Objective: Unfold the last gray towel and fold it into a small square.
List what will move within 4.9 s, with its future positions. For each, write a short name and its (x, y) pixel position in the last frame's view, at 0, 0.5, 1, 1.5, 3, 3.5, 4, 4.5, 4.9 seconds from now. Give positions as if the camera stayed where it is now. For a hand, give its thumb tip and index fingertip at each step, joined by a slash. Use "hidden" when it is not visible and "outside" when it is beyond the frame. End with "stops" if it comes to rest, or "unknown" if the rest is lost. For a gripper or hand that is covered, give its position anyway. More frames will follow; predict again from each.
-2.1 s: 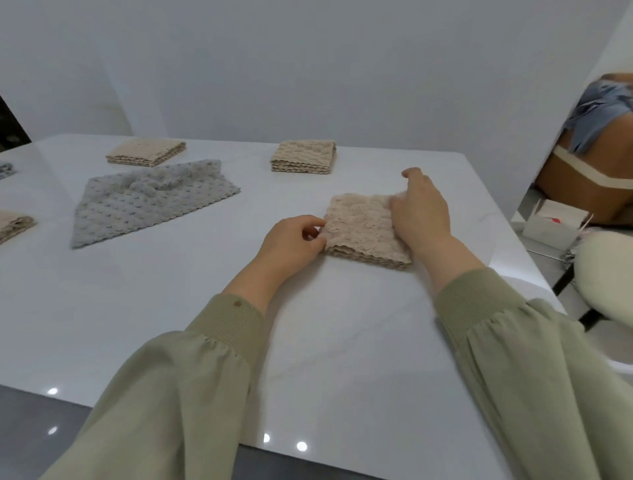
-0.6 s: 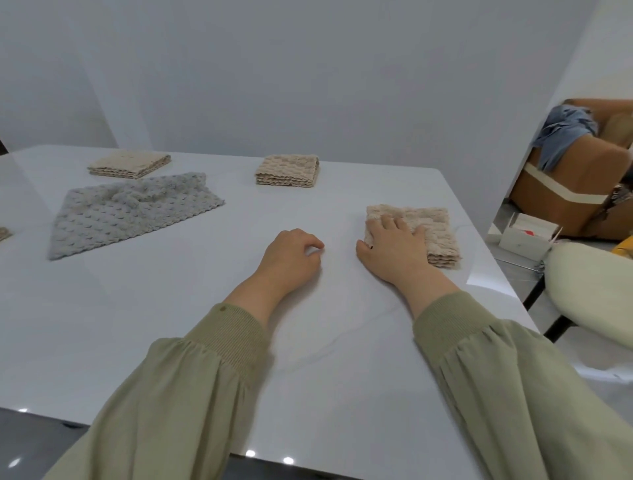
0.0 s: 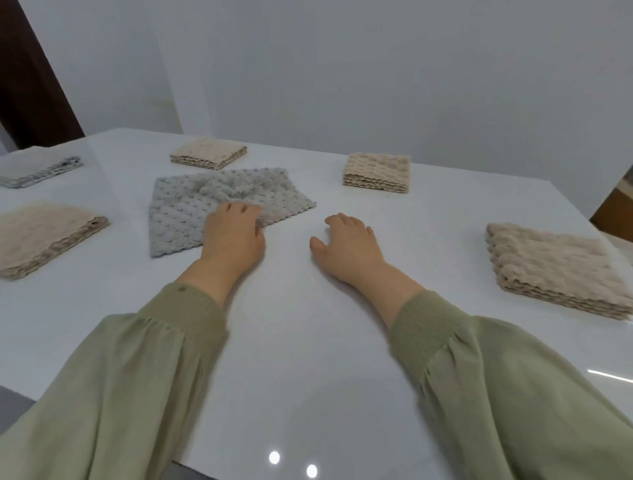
gray textured towel: (223, 206) (255, 221) (293, 262) (307, 278) (323, 290) (320, 289) (321, 288) (320, 255) (325, 231)
left hand: (258, 223)/(257, 206) (306, 243)/(304, 246) (263, 224)/(274, 222) (292, 250)/(296, 243) (259, 220)/(253, 221) (246, 227)/(261, 200) (249, 213)/(256, 215) (241, 195)/(249, 183) (261, 204)/(264, 206)
right hand: (315, 236)/(329, 222) (362, 222)/(363, 203) (343, 247)/(351, 257) (324, 258)/(337, 233) (390, 227)/(393, 209) (397, 233)/(389, 206) (396, 216)/(401, 226) (402, 194)/(397, 185) (418, 203)/(407, 198)

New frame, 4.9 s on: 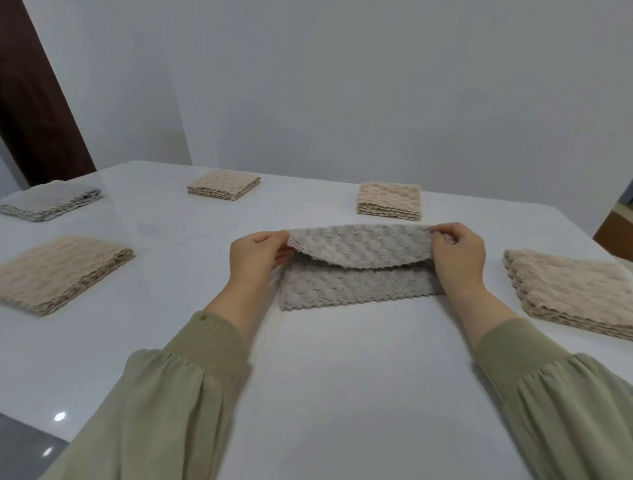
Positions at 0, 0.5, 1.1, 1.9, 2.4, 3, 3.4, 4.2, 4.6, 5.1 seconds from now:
gray textured towel: (361, 263) (372, 267) (372, 269) (369, 269) (368, 268) (373, 268) (374, 268) (376, 270) (380, 270) (381, 272)
left hand: (288, 235)/(291, 237) (293, 271)/(297, 259) (294, 276)/(300, 271) (330, 291)/(325, 284) (325, 296)/(333, 291) (326, 289)/(328, 291) (336, 259)/(335, 255) (333, 263)/(324, 240) (352, 264)/(340, 236) (358, 271)/(338, 261)
right hand: (439, 232)/(428, 227) (463, 265)/(459, 251) (464, 270)/(458, 267) (419, 268)/(412, 261) (413, 293)/(407, 287) (466, 271)/(477, 281) (400, 254)/(397, 241) (420, 247)/(425, 238) (433, 252)/(450, 252) (442, 242)/(437, 229)

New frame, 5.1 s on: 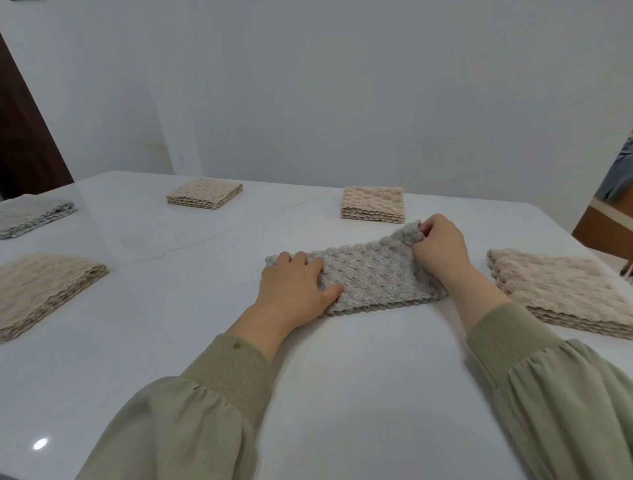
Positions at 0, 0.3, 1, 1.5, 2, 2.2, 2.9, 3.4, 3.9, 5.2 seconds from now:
gray textured towel: (366, 277) (368, 325) (348, 343) (348, 343) (347, 338) (346, 336) (345, 335) (346, 335) (348, 332) (349, 328)
left hand: (342, 278)/(322, 268) (357, 299)/(342, 328) (293, 262)/(287, 236) (298, 261)/(276, 251) (293, 258)/(292, 244) (291, 259)/(288, 233) (288, 253)/(295, 220) (287, 250)/(295, 219) (309, 228)/(307, 220) (304, 232)/(301, 235)
right hand: (425, 244)/(420, 231) (399, 235)/(383, 209) (373, 243)/(373, 217) (346, 266)/(348, 248) (348, 266)/(364, 230) (351, 251)/(365, 229) (360, 242)/(354, 222) (361, 236)/(363, 234) (365, 224)/(371, 215) (358, 231)/(371, 237)

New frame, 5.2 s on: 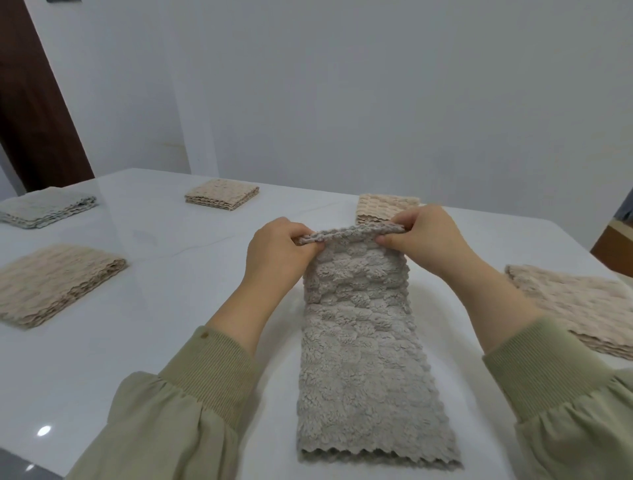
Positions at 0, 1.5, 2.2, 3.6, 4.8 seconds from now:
gray textured towel: (364, 336) (358, 277) (352, 276) (357, 309) (363, 317)
left hand: (323, 237)/(320, 240) (334, 290)/(335, 281) (338, 300)/(337, 289) (317, 273)/(315, 260) (344, 294)/(337, 267)
right hand: (377, 239)/(390, 246) (408, 285)/(405, 275) (367, 302)/(364, 292) (340, 283)/(344, 260) (384, 294)/(392, 274)

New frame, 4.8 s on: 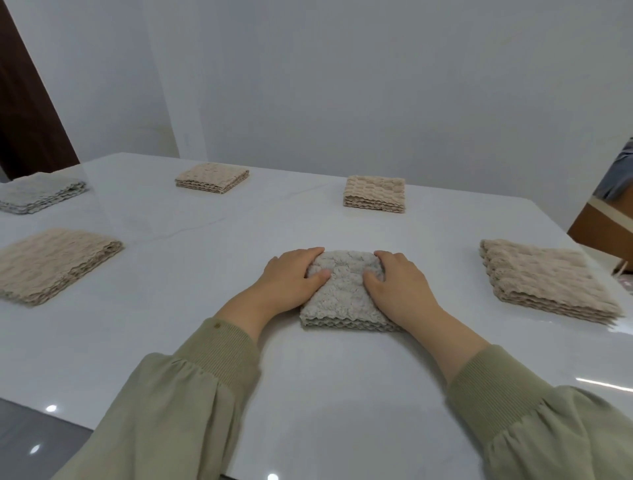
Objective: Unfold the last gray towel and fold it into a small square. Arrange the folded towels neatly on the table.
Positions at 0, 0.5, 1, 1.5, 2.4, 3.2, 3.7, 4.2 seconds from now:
gray textured towel: (348, 290) (363, 322) (354, 345) (353, 339) (359, 345) (361, 341) (349, 342) (363, 333)
left hand: (330, 268)/(324, 245) (343, 293)/(345, 264) (346, 330)/(351, 290) (336, 333)/(346, 293) (342, 315)/(338, 283) (305, 351)/(258, 346) (337, 336)/(281, 360) (326, 328)/(266, 305)
right hand: (368, 268)/(375, 250) (378, 277)/(392, 290) (366, 311)/(370, 279) (360, 324)/(363, 287) (378, 308)/(389, 290) (392, 287)/(373, 282) (332, 283)/(309, 279) (363, 260)/(344, 254)

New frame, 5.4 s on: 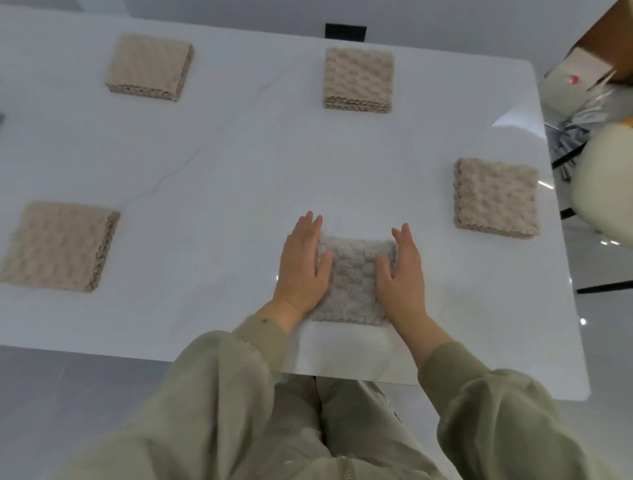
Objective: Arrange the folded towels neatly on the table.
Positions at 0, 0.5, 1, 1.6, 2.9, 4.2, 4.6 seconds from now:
beige textured towel: (59, 245) (59, 245) (68, 246) (97, 249) (81, 242) (40, 250) (33, 257)
left hand: (327, 245)/(318, 213) (203, 244)/(184, 197) (10, 219)/(10, 184) (40, 218)/(50, 196) (46, 218)/(44, 194) (26, 261)/(13, 271) outside
right hand: (381, 251)/(395, 225) (229, 235)/(246, 193) (94, 223)/(121, 199) (104, 230)/(134, 210) (97, 226)/(128, 205) (48, 204)/(45, 202) outside

